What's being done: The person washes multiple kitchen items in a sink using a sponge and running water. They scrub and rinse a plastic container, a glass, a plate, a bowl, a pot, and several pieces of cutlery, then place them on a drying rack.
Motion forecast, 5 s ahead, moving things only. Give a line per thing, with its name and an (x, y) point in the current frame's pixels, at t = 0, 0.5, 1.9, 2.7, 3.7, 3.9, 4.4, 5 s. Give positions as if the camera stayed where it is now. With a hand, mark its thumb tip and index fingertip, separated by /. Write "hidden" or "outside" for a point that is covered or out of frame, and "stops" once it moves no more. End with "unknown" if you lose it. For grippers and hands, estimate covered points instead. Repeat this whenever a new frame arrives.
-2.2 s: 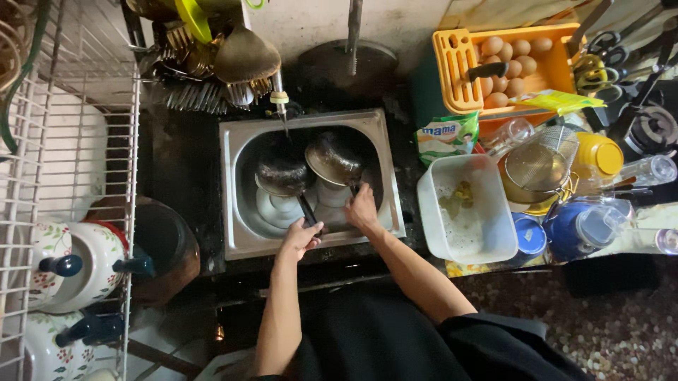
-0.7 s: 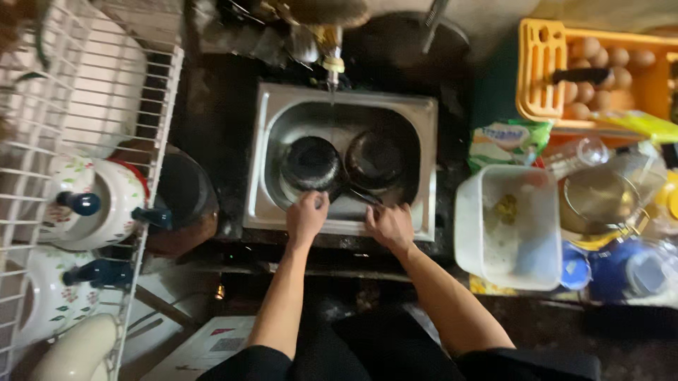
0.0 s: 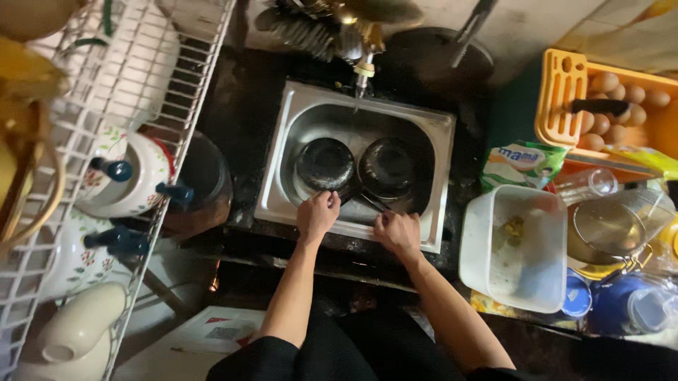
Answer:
small white floral pot: (99, 161) (99, 161) (255, 125) (347, 144) (339, 144) stops
left hand: (336, 192)/(330, 201) (261, 173)/(277, 169) (297, 166)/(312, 178) (348, 158)/(354, 168) (343, 193)/(339, 199) (340, 190)/(335, 199) (311, 179)/(315, 181) (198, 188)/(168, 185)
right hand: (378, 217)/(385, 219) (378, 214)/(384, 217) (379, 214)/(384, 216) (377, 219)/(384, 223) (377, 217)/(381, 221) (378, 208)/(383, 210) (312, 189)/(315, 191) (335, 203)/(336, 200)

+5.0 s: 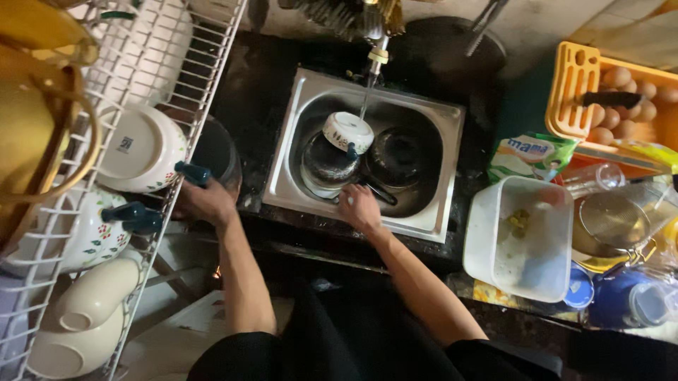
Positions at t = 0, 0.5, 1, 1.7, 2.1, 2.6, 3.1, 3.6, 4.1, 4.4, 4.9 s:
dark stone pestle: hidden (226, 152) (348, 161) (387, 147) (370, 130) stops
left hand: (206, 174)/(177, 170) (220, 168)/(204, 164) (317, 166)/(326, 183) (373, 146)/(377, 145) (372, 157)/(383, 163) (312, 186)/(316, 185) (210, 203)/(231, 207) (208, 200)/(229, 203) (254, 154)/(210, 151) (251, 152)/(190, 136) (234, 145)/(181, 150)
right hand: (341, 194)/(343, 190) (376, 207)/(379, 207) (378, 209)/(382, 212) (376, 212)/(382, 216) (377, 210)/(383, 216) (378, 206)/(382, 209) (379, 204)/(383, 206) (378, 204)/(382, 207) (377, 207)/(382, 208) (377, 205)/(379, 207) (376, 205)/(377, 203)

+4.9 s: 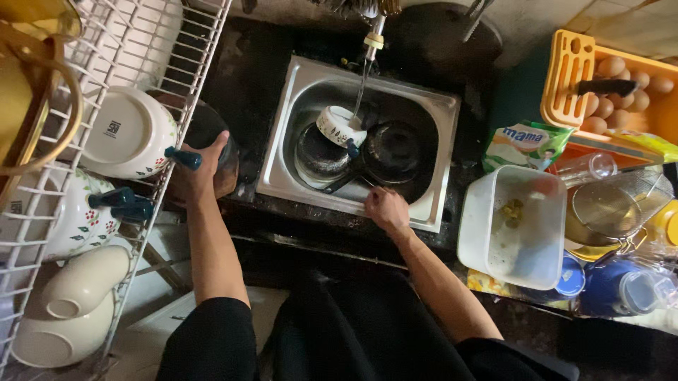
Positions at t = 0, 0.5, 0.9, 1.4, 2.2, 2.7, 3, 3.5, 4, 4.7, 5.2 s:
dark stone mortar: (201, 143) (211, 146) (235, 156) (234, 155) (202, 135) stops
left hand: (226, 134)/(171, 139) (216, 140)/(172, 143) (210, 156)/(189, 162) (269, 200)/(219, 185) (234, 195)/(221, 193) (347, 128)/(343, 127) (374, 61)/(378, 70) (364, 103)/(380, 102) (317, 164)/(334, 160) (324, 166)/(331, 164) (322, 168)/(332, 167)
right hand: (370, 196)/(371, 194) (237, 147)/(254, 132) (261, 150)/(273, 135) (277, 170)/(288, 165) (226, 163)/(228, 162) (371, 153)/(362, 148) (408, 174)/(398, 169) (400, 150)/(387, 146) (380, 56)/(357, 51) (406, 4)/(375, 43) (395, 5)/(382, 33)

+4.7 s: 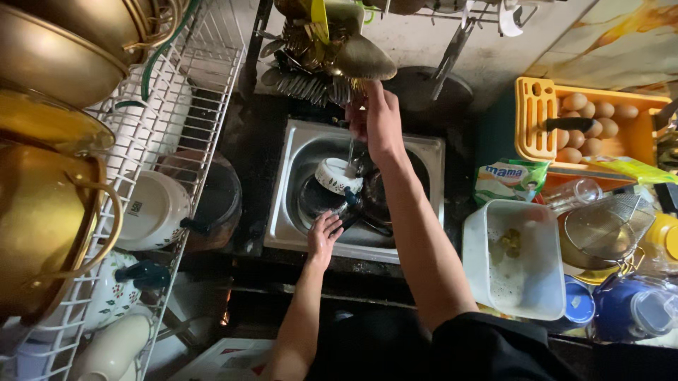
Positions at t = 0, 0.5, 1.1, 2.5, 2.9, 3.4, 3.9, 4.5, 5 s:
gold fork: hidden (355, 98) (374, 130) (355, 205) (356, 208) (356, 229) stops
silver fork: hidden hidden hidden hidden hidden hidden hidden (376, 146) (356, 181)
left hand: (324, 212)/(331, 209) (323, 214)/(332, 211) (313, 119)/(352, 109) (355, 197)/(351, 202) (350, 191)/(352, 183) (348, 198)/(353, 192) (341, 203)/(347, 199) (329, 173)/(347, 169) (355, 161)/(361, 160)
right hand: (377, 76)/(355, 107) (367, 78)/(359, 100) (374, 132)/(367, 162) (362, 203)/(358, 202) (365, 178)/(359, 179) (356, 79)/(343, 106) (354, 87)/(351, 94) (385, 144)/(386, 163) (357, 206)/(353, 216)

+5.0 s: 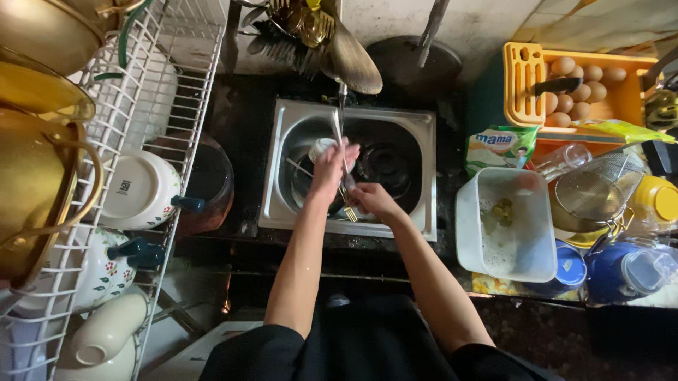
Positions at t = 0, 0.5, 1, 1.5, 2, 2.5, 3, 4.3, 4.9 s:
silver fork: (343, 157) (322, 179) stops
silver spoon: hidden hidden hidden hidden hidden (344, 126) (336, 165) (332, 187) (332, 187)
silver spoon: hidden hidden hidden hidden hidden hidden hidden (352, 111) (319, 157)
left hand: (343, 140)/(350, 140) (334, 180)/(327, 171) (325, 181)/(331, 178) (324, 145)/(337, 142) (308, 137)/(318, 133) (310, 151)/(345, 136) (345, 177)/(350, 176) (352, 133)/(352, 138) (330, 155)/(329, 162)
right hand: (348, 187)/(344, 197) (357, 187)/(354, 180) (354, 147)/(346, 150) (359, 102)/(342, 111) (341, 78)/(329, 80) (360, 152)/(351, 163) (356, 185)/(348, 193) (385, 205)/(382, 207) (344, 112)/(370, 78)

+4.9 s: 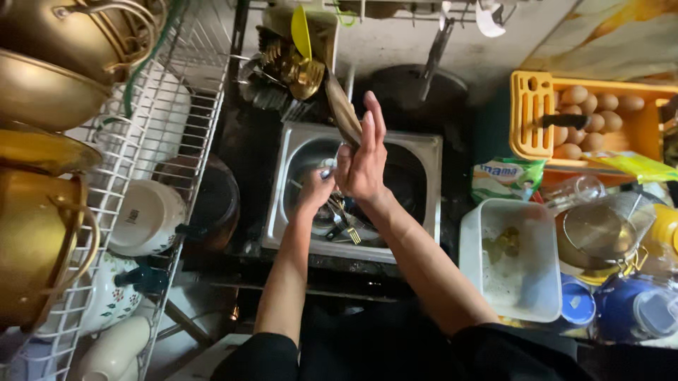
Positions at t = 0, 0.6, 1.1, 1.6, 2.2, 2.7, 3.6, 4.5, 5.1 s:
silver fork: (329, 201) (329, 201) (329, 201) (329, 201) (341, 200) (350, 200) (414, 236) (396, 255) (383, 256)
silver spoon: (327, 173) (344, 133) (340, 177) (352, 146) (342, 156) (348, 200) hidden (355, 222) (355, 222)
wooden spatula: (344, 112) (347, 89) stops
yellow-green sponge: (509, 240) (509, 240) (509, 240) (509, 240) (509, 240) (509, 240) (509, 240) (486, 253) (384, 226)
left hand: (338, 171)/(337, 178) (343, 153)/(344, 159) (335, 162)/(340, 167) (282, 176)/(304, 174) (311, 189)/(324, 191) (335, 188)/(338, 187) (387, 200)/(388, 202) (383, 238)/(389, 237) (380, 243)/(387, 234)
right hand: (346, 141)/(370, 112) (336, 128)/(400, 88) (328, 191)/(331, 156) (346, 152)/(349, 160) (337, 152)/(330, 156) (352, 198)/(354, 199) (438, 219)/(435, 214) (492, 249)/(498, 248) (388, 229)/(393, 218)

